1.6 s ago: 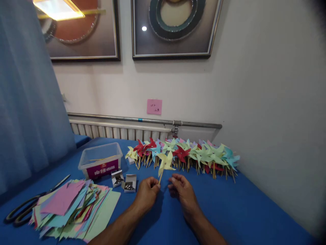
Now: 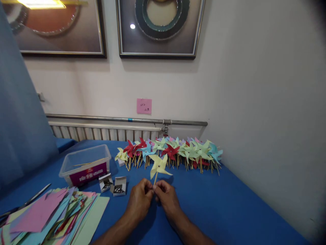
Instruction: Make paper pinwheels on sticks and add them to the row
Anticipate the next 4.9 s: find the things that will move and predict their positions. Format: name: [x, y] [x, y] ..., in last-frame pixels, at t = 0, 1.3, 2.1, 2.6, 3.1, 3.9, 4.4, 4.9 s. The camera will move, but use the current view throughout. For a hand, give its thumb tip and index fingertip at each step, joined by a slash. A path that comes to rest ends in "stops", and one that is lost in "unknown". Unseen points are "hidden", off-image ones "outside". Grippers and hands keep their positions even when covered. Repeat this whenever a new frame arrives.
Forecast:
pale yellow pinwheel on a stick: [159, 165] [179, 151] stops
pink pinwheel paper: [39, 212] [39, 212] [39, 212] [39, 212] [39, 212] [39, 212] [39, 212] [41, 205]
left hand: [152, 189]/[151, 191] [154, 198]/[156, 200] [155, 200]/[156, 203] [155, 201]/[157, 204] [156, 202]/[157, 205] [156, 200]/[158, 201] [120, 196]/[125, 197] [39, 217]/[45, 216]
right hand: [153, 185]/[154, 189] [180, 166]/[178, 168] [180, 166]/[178, 167] [179, 167]/[177, 169] [180, 167]/[179, 169] [158, 177]/[160, 186] [151, 188]/[155, 198] [147, 191]/[152, 202]

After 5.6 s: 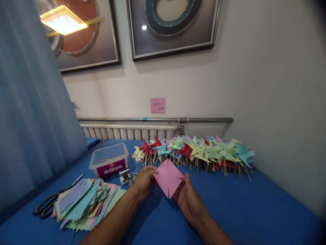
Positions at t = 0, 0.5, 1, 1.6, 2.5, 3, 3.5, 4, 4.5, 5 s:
pink pinwheel paper: [169, 178] [170, 184] [168, 185] [169, 188] [172, 189] [172, 188] [167, 189] [167, 193] stops
left hand: [159, 173]/[156, 173] [158, 169]/[160, 180] [163, 176]/[158, 180] [164, 178]/[159, 180] [161, 186]/[168, 188] [165, 184]/[166, 184] [167, 185]/[159, 188] [167, 187]/[159, 188] [166, 188]/[160, 189] [169, 187]/[161, 189]
right hand: [184, 171]/[170, 172] [172, 177]/[170, 176] [171, 179]/[166, 177] [168, 183]/[167, 182] unknown

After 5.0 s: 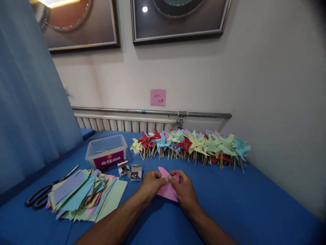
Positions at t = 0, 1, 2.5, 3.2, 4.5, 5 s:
pink pinwheel paper: [168, 185] [162, 176] [166, 180] [163, 170] [166, 175] [169, 177]
left hand: [170, 179]/[161, 180] [161, 174]/[158, 173] [166, 178]/[162, 178] [163, 172]/[159, 172] [167, 174]/[163, 175] [170, 179]/[164, 179]
right hand: [168, 174]/[170, 175] [167, 177]/[167, 163] [167, 177]/[169, 182] [162, 180]/[161, 183] [167, 173]/[168, 171] [167, 175]/[168, 179]

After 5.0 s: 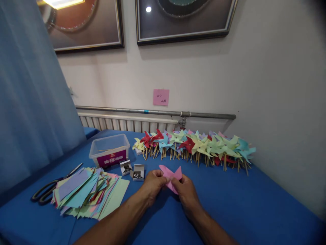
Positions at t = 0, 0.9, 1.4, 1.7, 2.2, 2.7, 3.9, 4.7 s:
small metal thumbtack: hidden [159, 183] [163, 182] [165, 181] [170, 179] [169, 178] [167, 178] [168, 181]
left hand: [173, 179]/[167, 180] [151, 175]/[154, 178] [155, 182]/[157, 186] [153, 179]/[155, 181] [168, 179]/[170, 180] [166, 178]/[168, 180] [165, 177]/[168, 179] [173, 180]/[168, 179]

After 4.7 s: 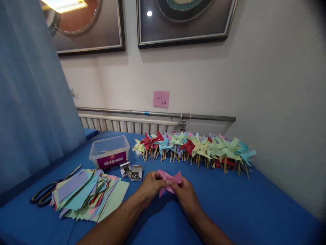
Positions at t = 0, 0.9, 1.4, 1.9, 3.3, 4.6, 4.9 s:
pink pinwheel paper: [170, 182] [170, 182] [168, 184] [169, 184] [176, 176] [178, 176] [179, 174]
small metal thumbtack: [168, 183] [169, 182] [168, 183] [169, 184] [175, 175] [177, 175] [178, 174]
left hand: [173, 182]/[168, 181] [167, 175]/[164, 178] unknown
right hand: [168, 179]/[170, 181] [168, 180]/[169, 180] [168, 183]/[170, 183] [169, 181]/[169, 180] [175, 174]/[176, 175] [175, 173]/[177, 172] [178, 172]/[178, 170]

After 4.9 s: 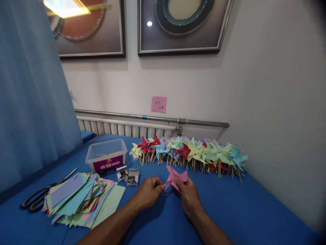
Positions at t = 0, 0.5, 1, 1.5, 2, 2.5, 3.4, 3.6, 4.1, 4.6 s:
pink pinwheel paper: [175, 178] [170, 167] [168, 161] [169, 164] stops
small metal thumbtack: [174, 178] [170, 167] [168, 161] [169, 163] stops
thin wooden stick: [164, 185] [163, 178] [162, 175] [162, 178] [162, 179] [164, 177] [164, 177] [163, 175] [163, 176] [164, 179]
left hand: [162, 187]/[162, 190] [162, 185]/[160, 188] [162, 179]/[159, 183] [162, 184]/[160, 185] stops
right hand: [173, 176]/[174, 174] [178, 171]/[178, 171] [167, 182]/[166, 174] [183, 171]/[179, 167] [186, 169]/[184, 166] [183, 171]/[180, 177] [179, 171]/[178, 178] [175, 174]/[173, 180] [182, 169]/[178, 174] [169, 178]/[168, 184]

